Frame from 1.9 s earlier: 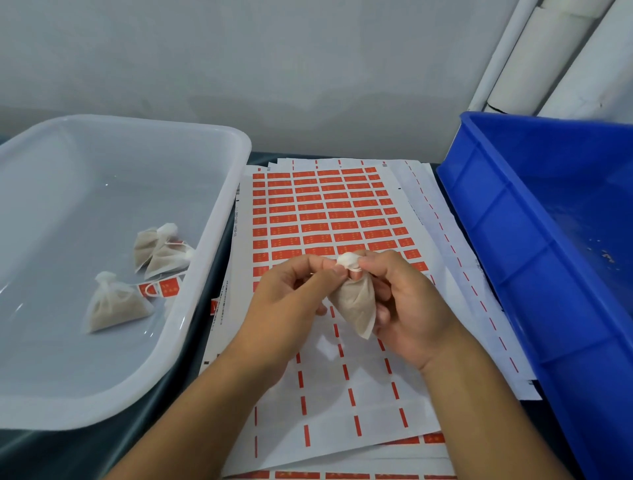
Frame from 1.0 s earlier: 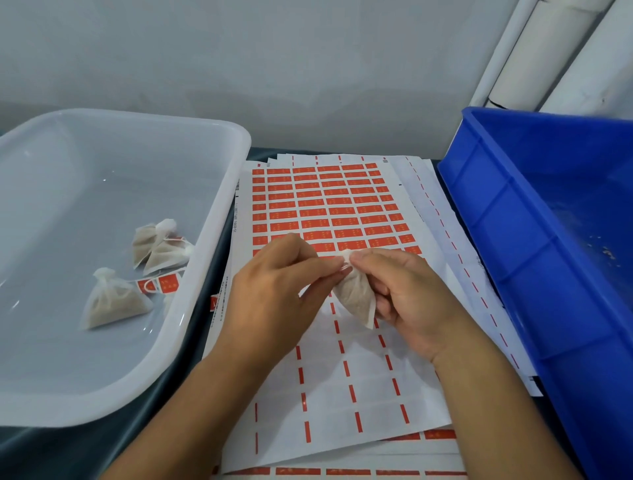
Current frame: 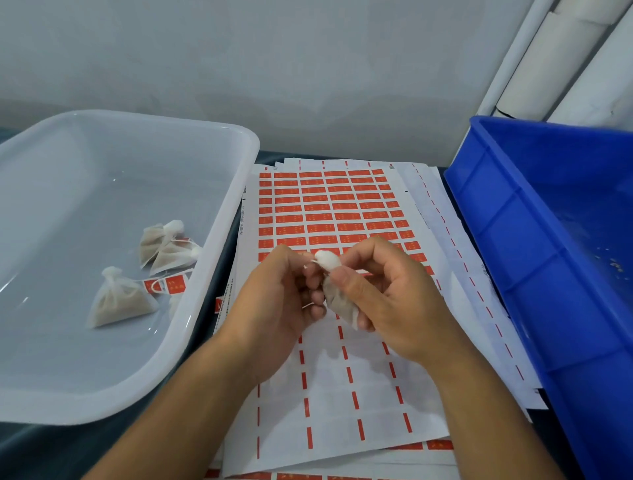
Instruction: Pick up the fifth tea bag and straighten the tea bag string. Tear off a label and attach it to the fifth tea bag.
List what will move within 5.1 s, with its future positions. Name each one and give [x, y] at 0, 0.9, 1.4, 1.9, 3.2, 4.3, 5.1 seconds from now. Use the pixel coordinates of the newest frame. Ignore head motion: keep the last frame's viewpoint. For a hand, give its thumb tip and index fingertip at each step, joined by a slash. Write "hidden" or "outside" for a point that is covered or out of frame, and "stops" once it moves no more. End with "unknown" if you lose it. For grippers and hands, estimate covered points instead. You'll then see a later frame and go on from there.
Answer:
white tea bag with string: [339, 290] [332, 301] [300, 291] [292, 300] [307, 275] stops
small red label: hidden hidden hidden [417, 274] [411, 272] [412, 279] [399, 269]
left hand: [310, 266]/[317, 279] [301, 257]/[313, 267] [288, 232]/[314, 241] [290, 225]/[307, 235] [414, 266]/[407, 264] [422, 286]/[416, 275] [399, 264]/[398, 270]
right hand: [336, 268]/[341, 266] [320, 287]/[328, 276] [405, 239]/[414, 225] [438, 251]/[432, 249] [431, 249]/[430, 246] [423, 263]/[423, 251] [422, 271]/[428, 254]

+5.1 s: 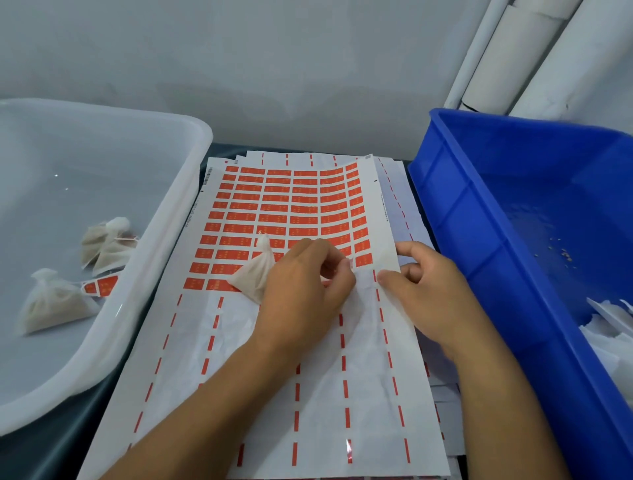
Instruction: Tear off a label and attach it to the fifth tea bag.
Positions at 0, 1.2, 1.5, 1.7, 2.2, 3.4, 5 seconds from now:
white tea bag with string: [254, 272] [266, 259] [299, 284] [306, 297] [299, 312] [308, 331] [297, 292]
small red label: [351, 264] [336, 243] [340, 241] [344, 240] [339, 248] [308, 267] [327, 261]
left hand: [350, 259]/[348, 265] [295, 257]/[262, 210] [314, 278]/[307, 225] [314, 284]/[324, 254] [315, 269]/[318, 248] [325, 272]/[313, 220] [338, 281]/[322, 259]
right hand: [375, 266]/[382, 248] [346, 250]/[352, 254] [351, 247]/[357, 250] [354, 245]/[361, 244] [353, 247]/[349, 241] [324, 261]/[324, 257] [333, 254]/[327, 249]

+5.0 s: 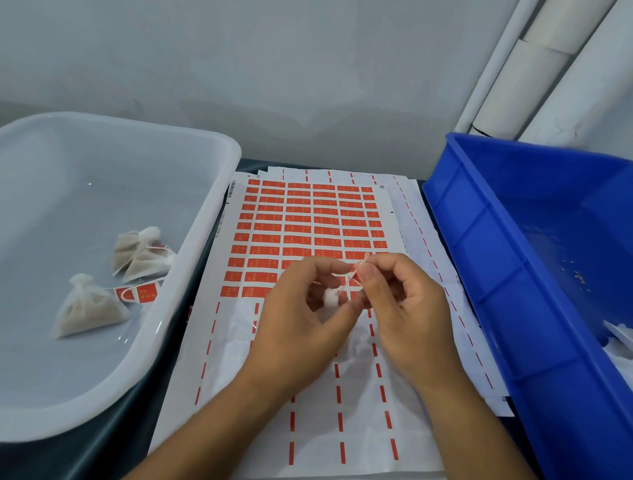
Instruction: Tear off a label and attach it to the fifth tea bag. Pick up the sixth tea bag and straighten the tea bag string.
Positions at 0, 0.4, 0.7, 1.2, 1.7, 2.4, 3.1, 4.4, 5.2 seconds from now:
white tea bag with string: [330, 305] [313, 264] [121, 226] [94, 283] [134, 285] stops
white tea bag with string: hidden hidden hidden hidden hidden hidden [606, 251] [310, 284] [312, 301]
small red label: [356, 276] [331, 218] [177, 149] hidden hidden hidden hidden hidden hidden
left hand: [367, 296]/[353, 273] [352, 289]/[310, 239] [335, 292]/[322, 270] unknown
right hand: [365, 269]/[358, 264] [337, 208]/[328, 210] [183, 119]/[176, 137] [116, 222]/[130, 232] [321, 134]/[321, 118] outside outside [343, 259]/[342, 275] [355, 255]/[353, 289]

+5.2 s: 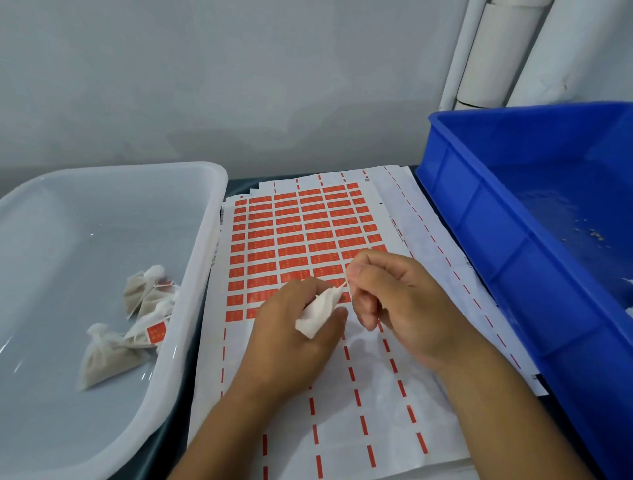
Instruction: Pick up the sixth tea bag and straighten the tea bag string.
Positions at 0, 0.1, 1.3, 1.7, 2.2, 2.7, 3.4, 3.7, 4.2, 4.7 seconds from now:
white tea bag with string: [318, 313] [317, 310] hidden [331, 291] [305, 270] [309, 271] [331, 305] [342, 323] [327, 334] [307, 317]
left hand: [347, 307]/[337, 297] [341, 307]/[332, 297] [320, 275]/[360, 296] [332, 282]/[362, 288] [301, 269]/[338, 275] [314, 281]/[323, 300] [339, 306]/[352, 324] [316, 291]/[329, 324] [299, 278]/[326, 314] [291, 271]/[317, 287]
right hand: [351, 260]/[354, 295] [366, 248]/[368, 283] [348, 257]/[337, 281] [341, 268]/[333, 292] [308, 294]/[301, 308] [341, 259]/[327, 281] [321, 296]/[310, 280] [326, 291]/[318, 276] [317, 309]/[307, 296] [305, 318]/[293, 288]

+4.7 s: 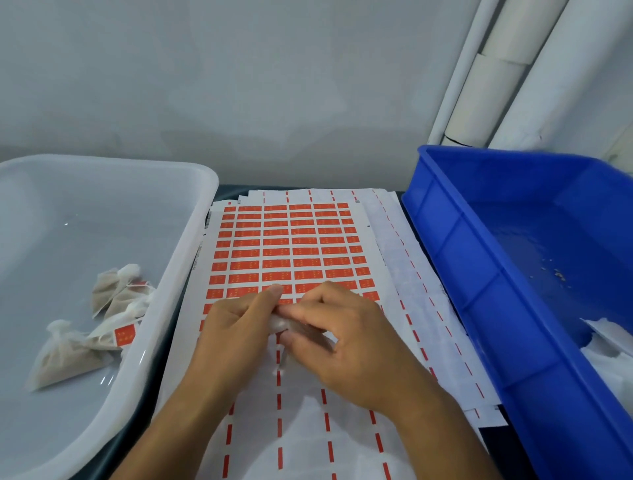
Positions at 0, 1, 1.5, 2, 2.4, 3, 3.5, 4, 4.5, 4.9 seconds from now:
white tea bag with string: [284, 332] [316, 310] [314, 307] [315, 307] [318, 322] [318, 313] [313, 316] [311, 325] [325, 322] [318, 318]
left hand: [273, 284]/[297, 301] [301, 303]/[321, 298] [302, 298]/[317, 290] [295, 290]/[298, 285] [299, 288]/[305, 293] [307, 291]/[313, 295] [299, 284]/[306, 292] [298, 286]/[304, 290] [296, 281]/[310, 294] [278, 277]/[298, 291]
right hand: [282, 332]/[273, 301] [312, 290]/[304, 285] [312, 283]/[302, 277] [309, 284]/[305, 278] [304, 289]/[292, 286] [313, 285]/[295, 283] [304, 301]/[302, 291] [304, 307]/[295, 301] [315, 294]/[299, 284] [310, 300]/[302, 277]

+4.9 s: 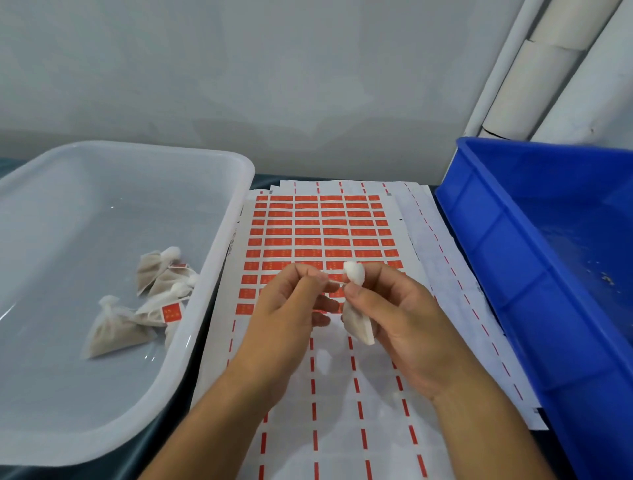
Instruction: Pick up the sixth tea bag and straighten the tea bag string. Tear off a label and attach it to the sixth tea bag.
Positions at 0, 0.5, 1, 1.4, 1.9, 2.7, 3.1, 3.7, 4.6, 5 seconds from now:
white tea bag with string: [357, 307] [340, 316] [324, 319] [302, 341] [307, 339] hidden hidden hidden [263, 339] [263, 339]
white sheet of red labels: [316, 319] [316, 319] [316, 319] [316, 319] [314, 334] stops
left hand: [316, 265]/[336, 279] [286, 256]/[301, 267] [289, 253]/[303, 266] [285, 250]/[293, 263] [302, 252]/[294, 253] [380, 326]/[370, 297] [380, 326]/[371, 306] [365, 309]/[364, 310] [364, 312]/[366, 321] [387, 331]/[378, 312]
right hand: [353, 289]/[341, 266] [315, 314]/[327, 277] [335, 298]/[338, 281] [415, 284]/[428, 272] [392, 302]/[388, 284] [384, 302]/[384, 270] [382, 306]/[382, 281] [383, 300]/[386, 276] [386, 305]/[385, 281] [381, 300]/[385, 282]

